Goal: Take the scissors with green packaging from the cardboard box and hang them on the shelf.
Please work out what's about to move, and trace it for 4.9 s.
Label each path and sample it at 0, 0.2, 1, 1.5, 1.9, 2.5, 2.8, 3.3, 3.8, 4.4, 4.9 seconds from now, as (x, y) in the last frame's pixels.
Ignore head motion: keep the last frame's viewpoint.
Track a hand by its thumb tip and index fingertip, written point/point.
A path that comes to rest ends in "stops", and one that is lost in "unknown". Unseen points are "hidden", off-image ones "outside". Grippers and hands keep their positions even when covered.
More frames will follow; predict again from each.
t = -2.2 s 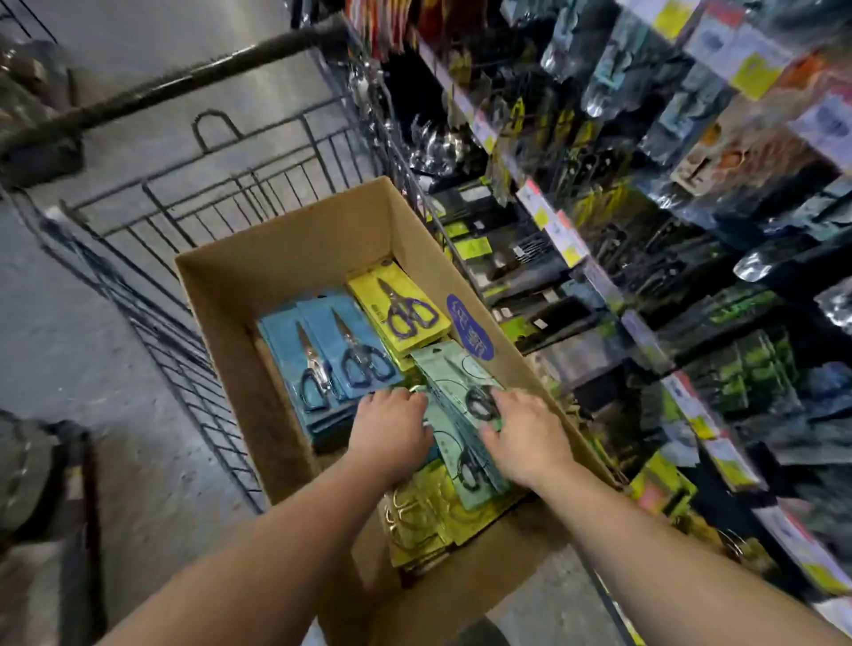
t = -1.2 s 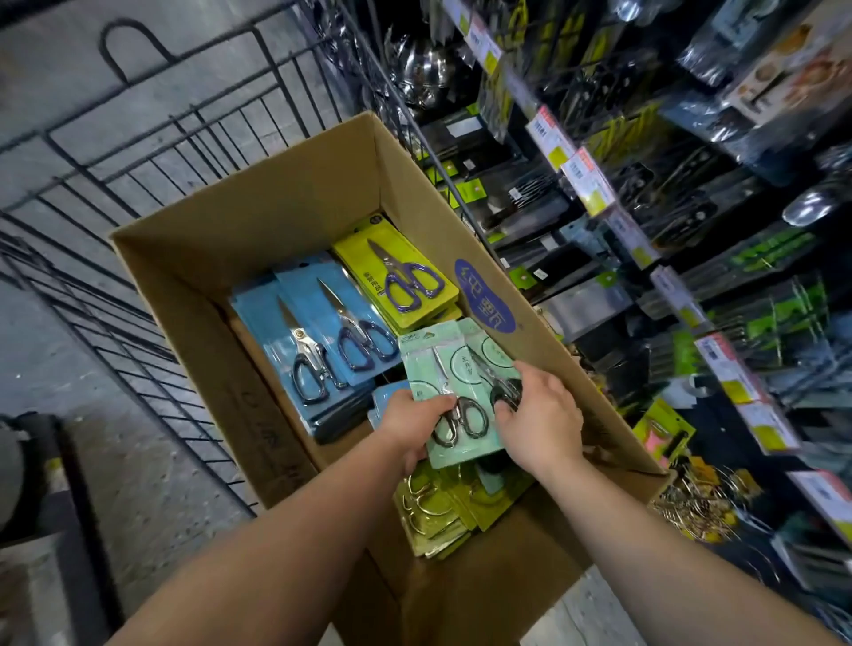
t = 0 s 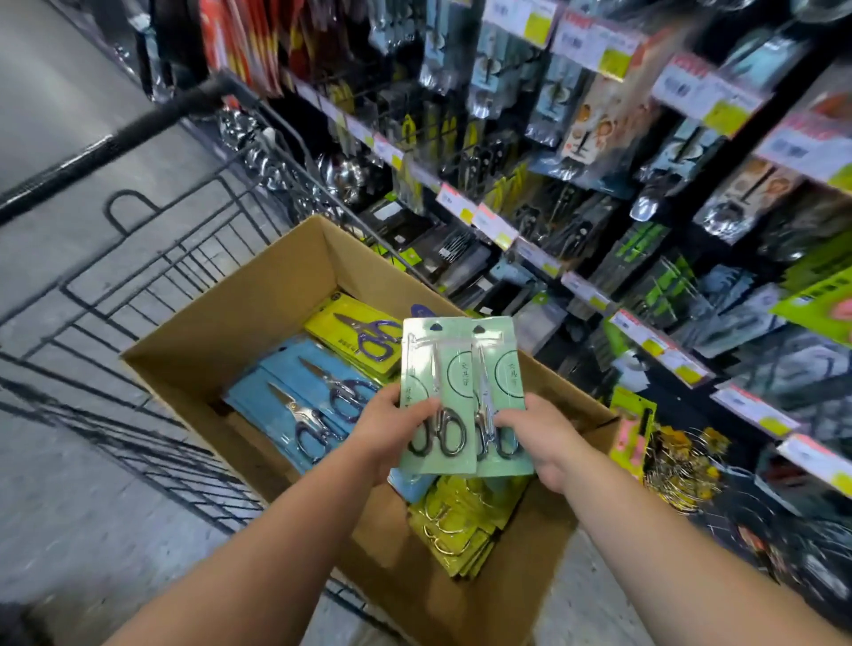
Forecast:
green-packaged scissors: (438, 396) (477, 387) outside outside outside outside outside outside outside outside outside
green-packaged scissors: (498, 396) (550, 404) outside hidden hidden hidden hidden hidden hidden hidden outside
left hand: (444, 401)/(432, 391) (484, 408)/(472, 380) outside outside outside outside unknown
right hand: (488, 423)/(485, 405) (520, 417)/(536, 406) outside unknown

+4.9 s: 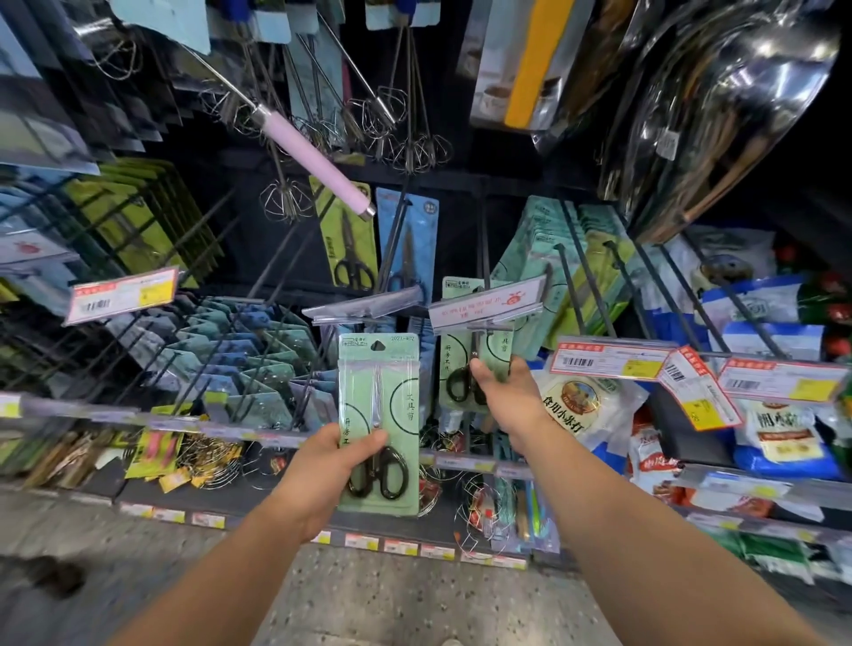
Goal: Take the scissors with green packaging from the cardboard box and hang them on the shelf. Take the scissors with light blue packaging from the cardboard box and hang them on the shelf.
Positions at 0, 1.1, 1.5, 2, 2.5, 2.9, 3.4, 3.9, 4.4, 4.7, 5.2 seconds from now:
green-packaged scissors: (378, 422) (467, 410) (471, 390) (469, 337) (469, 337) (469, 337) hidden hidden hidden hidden hidden
green-packaged scissors: (474, 346) (461, 287) (461, 287) hidden hidden hidden hidden hidden hidden hidden hidden
left hand: (389, 430)/(387, 430) (471, 421)/(443, 421) (455, 426)/(434, 392) (445, 405)/(426, 357) (354, 456)/(329, 428) (120, 570)/(95, 544) outside outside outside outside outside
right hand: (473, 355)/(501, 353) (480, 455)/(473, 450) (488, 420)/(494, 439) (492, 394)/(506, 370) (372, 449)/(375, 406) (157, 545)/(167, 500) outside outside outside outside outside

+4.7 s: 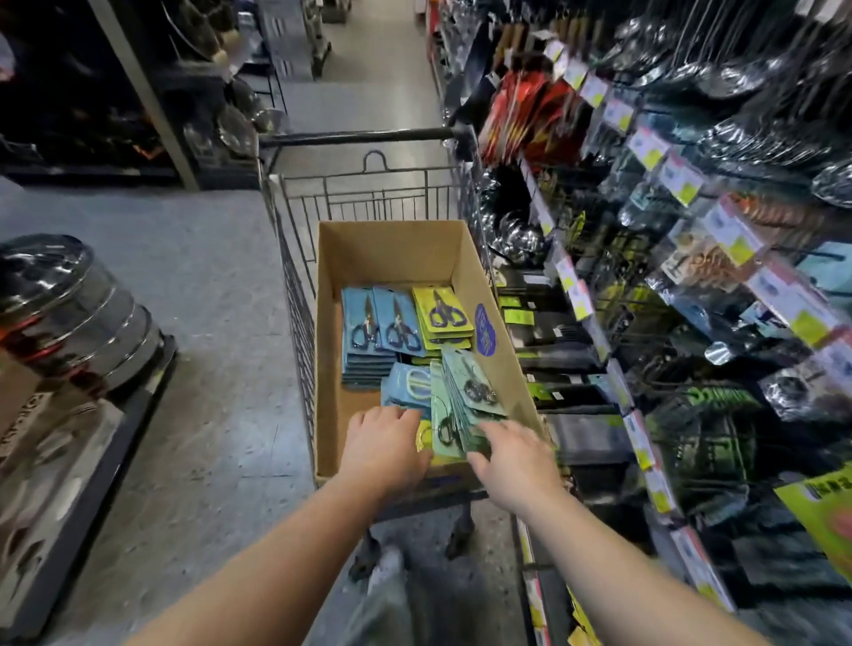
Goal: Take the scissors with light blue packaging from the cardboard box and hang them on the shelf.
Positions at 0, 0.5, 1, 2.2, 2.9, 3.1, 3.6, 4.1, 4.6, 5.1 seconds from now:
green-packaged scissors: (471, 382) (471, 382) (461, 385) (437, 401) (439, 366) (457, 364) (612, 499) outside hidden hidden
green-packaged scissors: hidden hidden hidden (477, 391) (490, 368) (512, 380) (693, 595) outside hidden hidden
left hand: (435, 445)/(418, 416) (430, 391)/(424, 370) (458, 381)/(444, 387) (437, 399)/(433, 401) (438, 373)/(437, 369) (457, 373)/(454, 368) (597, 521)/(605, 507) outside unknown
right hand: (467, 447)/(476, 419) (463, 397)/(478, 380) (448, 407)/(467, 381) (467, 406)/(467, 411) (471, 367)/(488, 376) (494, 384)/(507, 384) (669, 590)/(694, 601) outside unknown

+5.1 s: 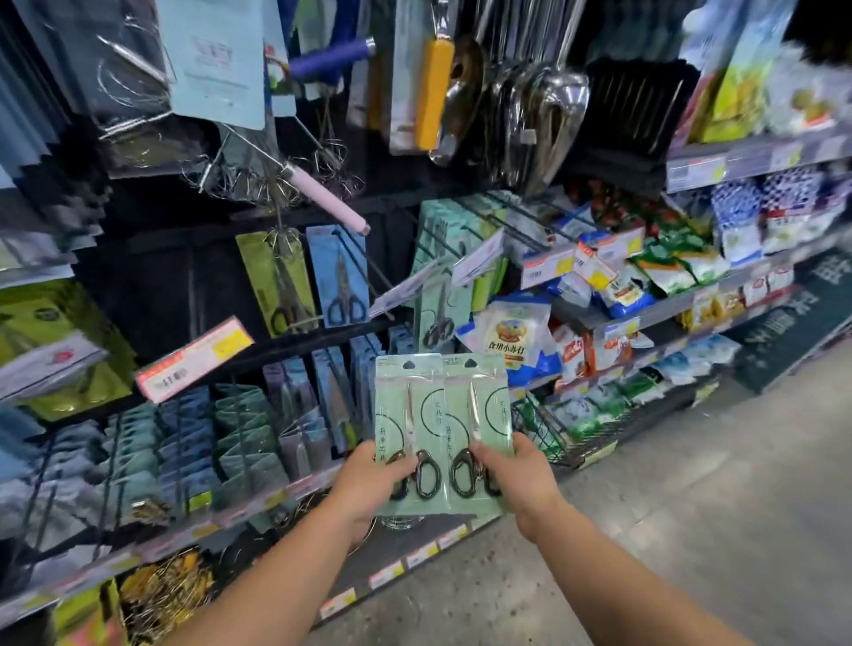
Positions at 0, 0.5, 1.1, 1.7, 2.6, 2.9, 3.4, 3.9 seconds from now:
green-packaged scissors: (410, 433) (415, 394) (420, 376) (422, 386) (471, 349) (466, 341) (443, 314) (443, 314)
green-packaged scissors: (478, 432) (478, 374) (477, 343) (457, 305) hidden hidden hidden hidden
left hand: (425, 448)/(383, 432) (430, 399)/(392, 402) (444, 371)/(414, 394) (445, 376)/(392, 401) (482, 347)/(453, 363) (470, 363)/(451, 354) (454, 392)/(424, 378) (363, 477)/(329, 476)
right hand: (473, 442)/(486, 444) (472, 376)/(483, 376) (480, 344)/(482, 337) (470, 339)/(483, 341) (492, 353)/(490, 356) (487, 344)/(488, 355) (486, 388)/(479, 362) (377, 460)/(360, 433)

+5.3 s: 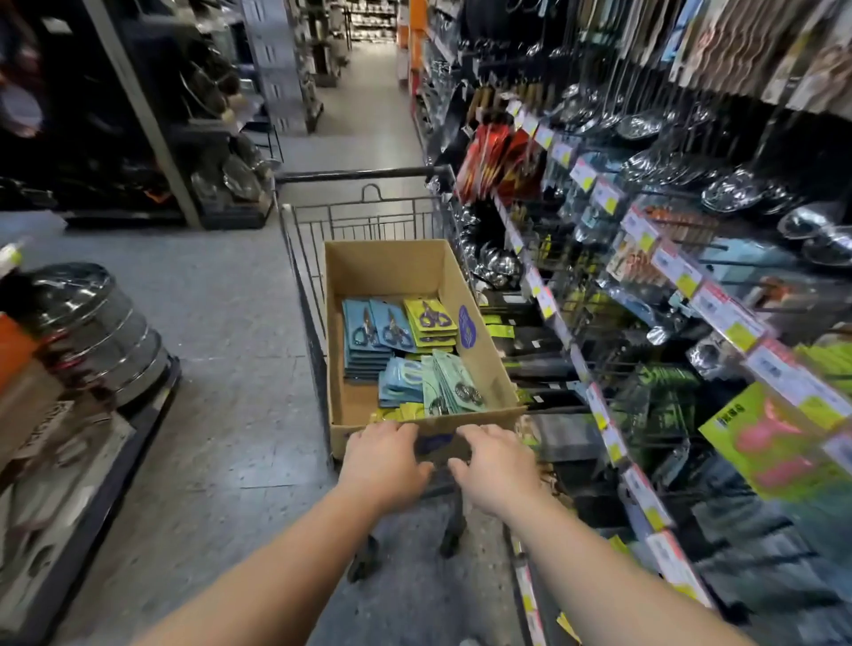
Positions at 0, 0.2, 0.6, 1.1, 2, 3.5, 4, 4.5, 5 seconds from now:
green-packaged scissors: (459, 382) (459, 382) (459, 382) (459, 382) (442, 389) (436, 333) (473, 330) (529, 379) (672, 594)
green-packaged scissors: hidden hidden hidden hidden (462, 350) (482, 320) (524, 326) (574, 398) outside
left hand: (431, 460)/(416, 437) (449, 416)/(430, 399) (448, 395)/(429, 382) (431, 377)/(422, 368) (443, 385)/(435, 387) (440, 334)/(435, 331) (473, 331)/(469, 328) (517, 381)/(515, 374) (658, 602)/(656, 588)
right hand: (448, 455)/(458, 427) (470, 410)/(476, 390) (466, 388)/(469, 367) (455, 388)/(464, 377) (451, 387)/(465, 375) (488, 322)/(482, 330) (517, 329)/(525, 334) (566, 385)/(583, 404) outside

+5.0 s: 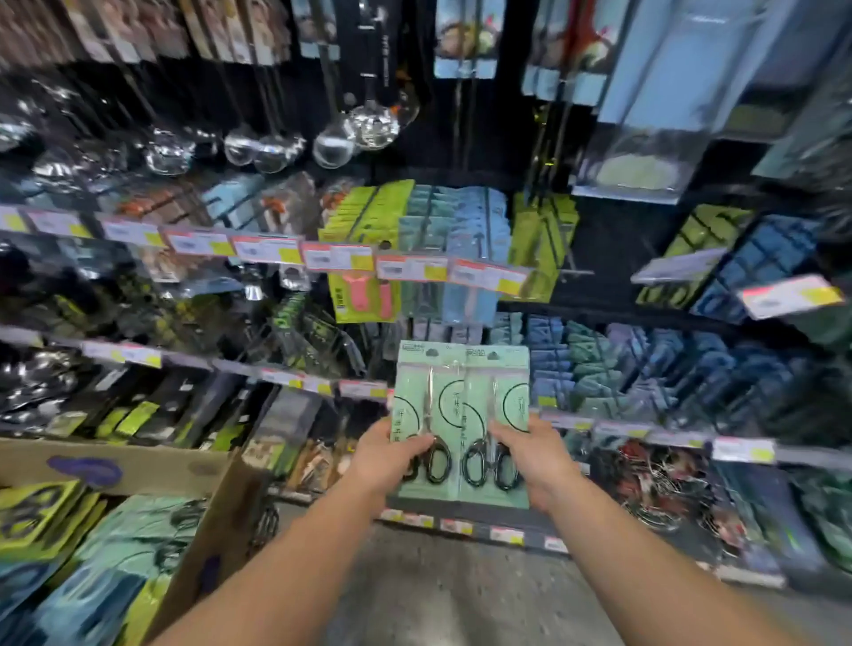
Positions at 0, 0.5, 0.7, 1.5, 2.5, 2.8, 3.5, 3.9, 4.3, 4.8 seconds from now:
green-packaged scissors: (429, 420) (757, 495) (847, 510) (845, 419) outside outside outside outside outside outside
green-packaged scissors: (495, 424) outside outside outside outside outside outside hidden hidden hidden
left hand: (430, 436)/(423, 431) (769, 514)/(744, 505) outside/(834, 514) outside/(795, 400) outside/(848, 408) outside/(848, 405) outside outside outside outside/(847, 410)
right hand: (484, 415)/(511, 409) (847, 512)/(833, 510) outside outside outside outside outside outside outside outside

